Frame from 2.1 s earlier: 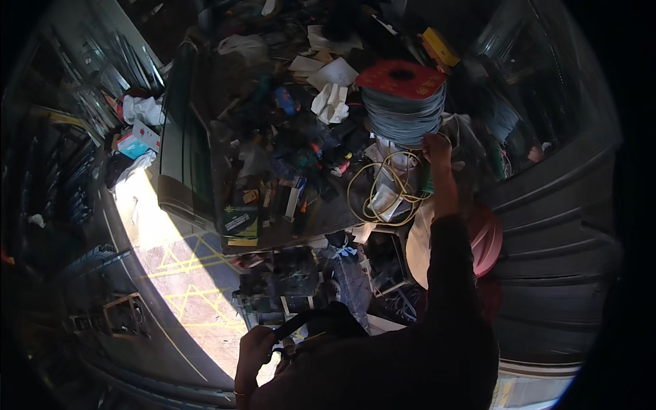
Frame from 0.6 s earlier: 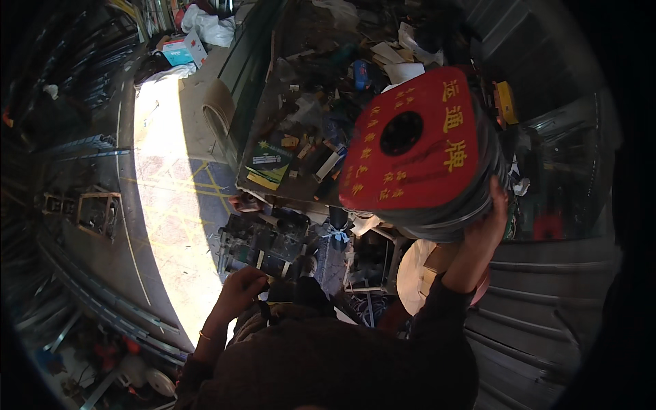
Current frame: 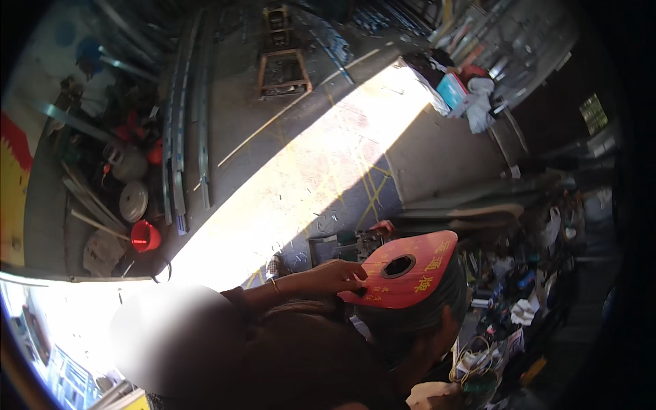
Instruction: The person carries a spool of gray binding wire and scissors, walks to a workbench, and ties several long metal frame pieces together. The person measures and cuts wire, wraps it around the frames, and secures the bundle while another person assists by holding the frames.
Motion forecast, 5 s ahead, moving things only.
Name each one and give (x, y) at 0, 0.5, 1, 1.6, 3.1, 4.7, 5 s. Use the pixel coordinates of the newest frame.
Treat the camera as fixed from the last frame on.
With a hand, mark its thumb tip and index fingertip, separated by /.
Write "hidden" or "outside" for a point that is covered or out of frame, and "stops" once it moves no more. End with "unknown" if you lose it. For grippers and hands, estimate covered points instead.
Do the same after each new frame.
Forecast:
red-ended spool of gray wire: (410, 287) (228, 184) (149, 212) (110, 273) (73, 352) (58, 367) (56, 366)
left hand: (359, 284)/(364, 278) (189, 224)/(192, 215) (143, 231)/(147, 229) (120, 298)/(127, 296) (85, 372)/(85, 365) (65, 379)/(65, 376) (63, 378)/(63, 375)
right hand: (448, 312)/(445, 303) (257, 170)/(265, 166) (145, 190)/(144, 176) (106, 262)/(108, 264) (61, 337)/(64, 336) (34, 327)/(35, 326) (32, 319)/(33, 318)

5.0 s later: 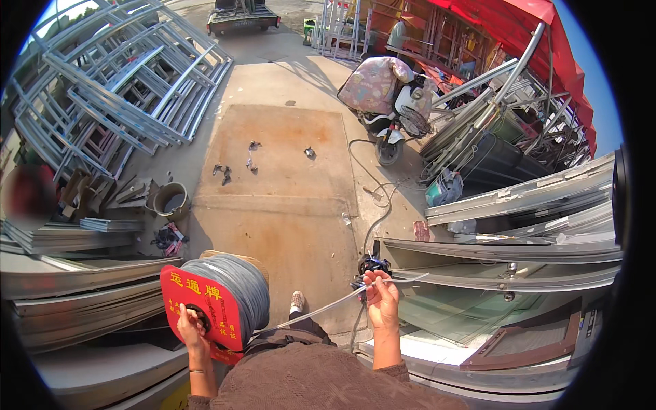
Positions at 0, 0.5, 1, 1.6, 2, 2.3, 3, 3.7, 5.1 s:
red-ended spool of gray wire: (215, 303) (211, 231) (224, 153) (263, 96) (258, 91) (249, 78) (280, 53) (286, 41) (310, 28)
left hand: (179, 306)/(193, 317) (171, 249)/(185, 258) (191, 156)/(200, 164) (228, 89)/(236, 99) (237, 82)/(244, 91) (236, 71)/(241, 79) (266, 48)/(271, 52) (281, 38)/(283, 41) (304, 24)/(306, 27)
right hand: (380, 278)/(378, 272) (375, 176)/(360, 181) (354, 141)/(345, 146) (330, 105)/(325, 107) (367, 40)/(361, 38) (387, 64)/(382, 64) (347, 40)/(344, 42) (352, 40)/(354, 40) (347, 24)/(347, 24)

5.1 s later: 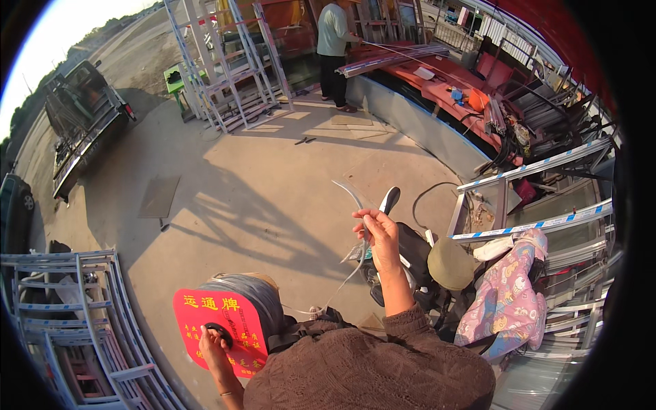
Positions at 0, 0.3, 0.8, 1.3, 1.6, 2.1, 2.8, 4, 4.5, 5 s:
red-ended spool of gray wire: (228, 323) (214, 267) (226, 190) (261, 133) (286, 107) (330, 87) (382, 69) (405, 57) (401, 63) (408, 60)
left hand: (199, 326)/(215, 335) (188, 267)/(200, 276) (210, 182)/(215, 192) (256, 130)/(256, 134) (284, 105)/(283, 108) (330, 86)/(331, 88) (380, 67)/(383, 72) (402, 55)/(405, 58) (397, 61)/(400, 63) (406, 57)/(409, 61)
right hand: (369, 218)/(363, 215) (360, 187)/(354, 184) (380, 161)/(377, 159) (336, 101)/(332, 100) (331, 96)/(327, 92) (367, 84)/(363, 84) (385, 69)/(383, 69) (430, 52)/(427, 52) (432, 75)/(431, 76) (432, 86)/(433, 87)

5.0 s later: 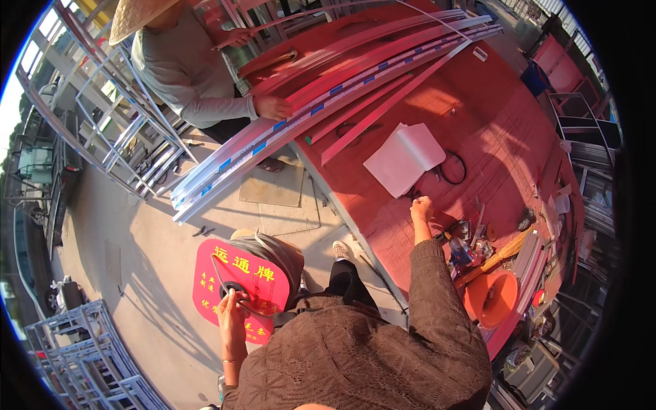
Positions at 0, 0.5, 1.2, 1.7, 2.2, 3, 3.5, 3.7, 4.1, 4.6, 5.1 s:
red-ended spool of gray wire: (247, 284) (255, 284) (221, 307) (196, 330) (184, 321) (173, 288) (174, 283) (171, 284) (171, 288) (172, 297) (172, 299)
black-handled scissors: (414, 194) (410, 190) (389, 219) (268, 259) (208, 238) (218, 254) (223, 268) (219, 254) (202, 242) (193, 232) (185, 233)
left hand: (231, 289)/(244, 296) (240, 296)/(254, 300) (217, 315)/(232, 318) (194, 333)/(206, 334) (181, 330)/(191, 329) (167, 289)/(178, 295) (166, 283)/(177, 291) (162, 286)/(173, 292) (171, 289)/(182, 295) (174, 294)/(185, 298) (173, 296)/(184, 299)
right hand: (415, 199)/(417, 201) (410, 192)/(416, 194) (386, 216)/(391, 228) (275, 249)/(279, 246) (221, 239)/(221, 230) (242, 252)/(245, 236) (242, 259)/(246, 242) (239, 246)/(241, 231) (228, 234)/(233, 222) (218, 225)/(221, 212) (208, 228)/(212, 211)

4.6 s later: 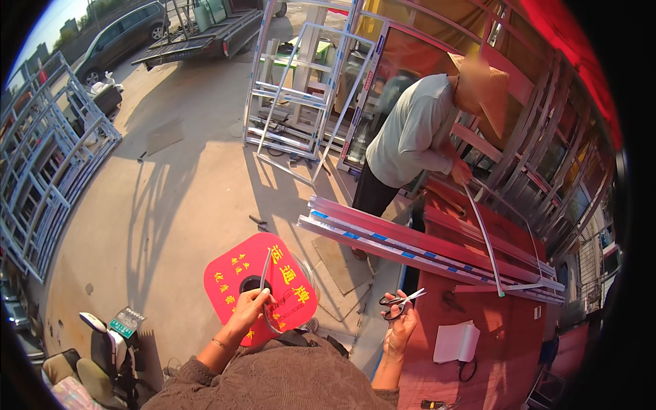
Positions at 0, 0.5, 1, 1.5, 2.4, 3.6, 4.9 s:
red-ended spool of gray wire: (260, 288) (258, 289) (259, 286) (266, 288) (267, 285) (261, 279) (459, 308)
black-handled scissors: (400, 302) (397, 297) (397, 306) (395, 311) (385, 314) (348, 301) (442, 382)
left hand: (268, 290)/(274, 303) (264, 290)/(271, 302) (265, 287)/(270, 300) (262, 286)/(266, 298) (262, 282)/(265, 295) (258, 279)/(260, 291) (467, 311)/(458, 317)
right hand: (395, 304)/(398, 294) (390, 299)/(394, 287) (397, 304)/(397, 295) (397, 310)/(394, 302) (379, 315)/(387, 302) (350, 307)/(347, 295) (444, 382)/(446, 379)

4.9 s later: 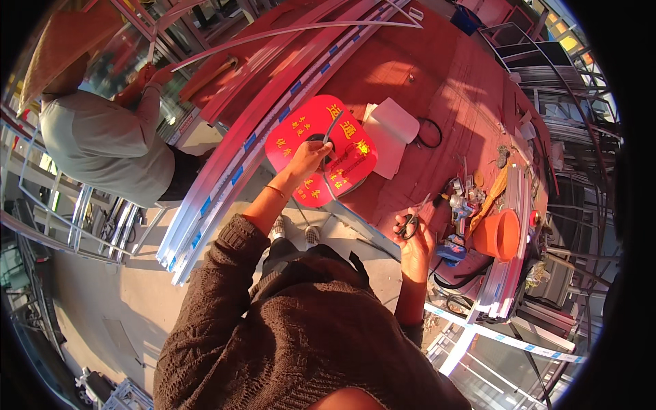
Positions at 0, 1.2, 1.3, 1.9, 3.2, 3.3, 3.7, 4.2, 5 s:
red-ended spool of gray wire: (321, 151) (330, 134) (330, 134) (337, 136) (344, 116) (347, 117) (342, 110) (347, 119) (345, 122)
black-handled scissors: (411, 222) (344, 137) (341, 136) (361, 110) (395, 138) (391, 148) (384, 125) (384, 154) (380, 163)
left hand: (331, 141)/(334, 156) (281, 163)/(283, 170) (284, 163)/(285, 169) (299, 175)/(302, 183) (312, 188)/(312, 195) (317, 187)/(318, 196) (299, 189)/(295, 203) (186, 145)/(193, 140) (205, 134)/(209, 134)
right hand: (411, 224)/(412, 210) (346, 134)/(341, 131) (341, 130)/(337, 127) (364, 104)/(356, 103) (401, 134)/(391, 130) (396, 144)/(387, 142) (392, 121)/(381, 117) (391, 149)/(383, 147) (385, 153)/(381, 154)

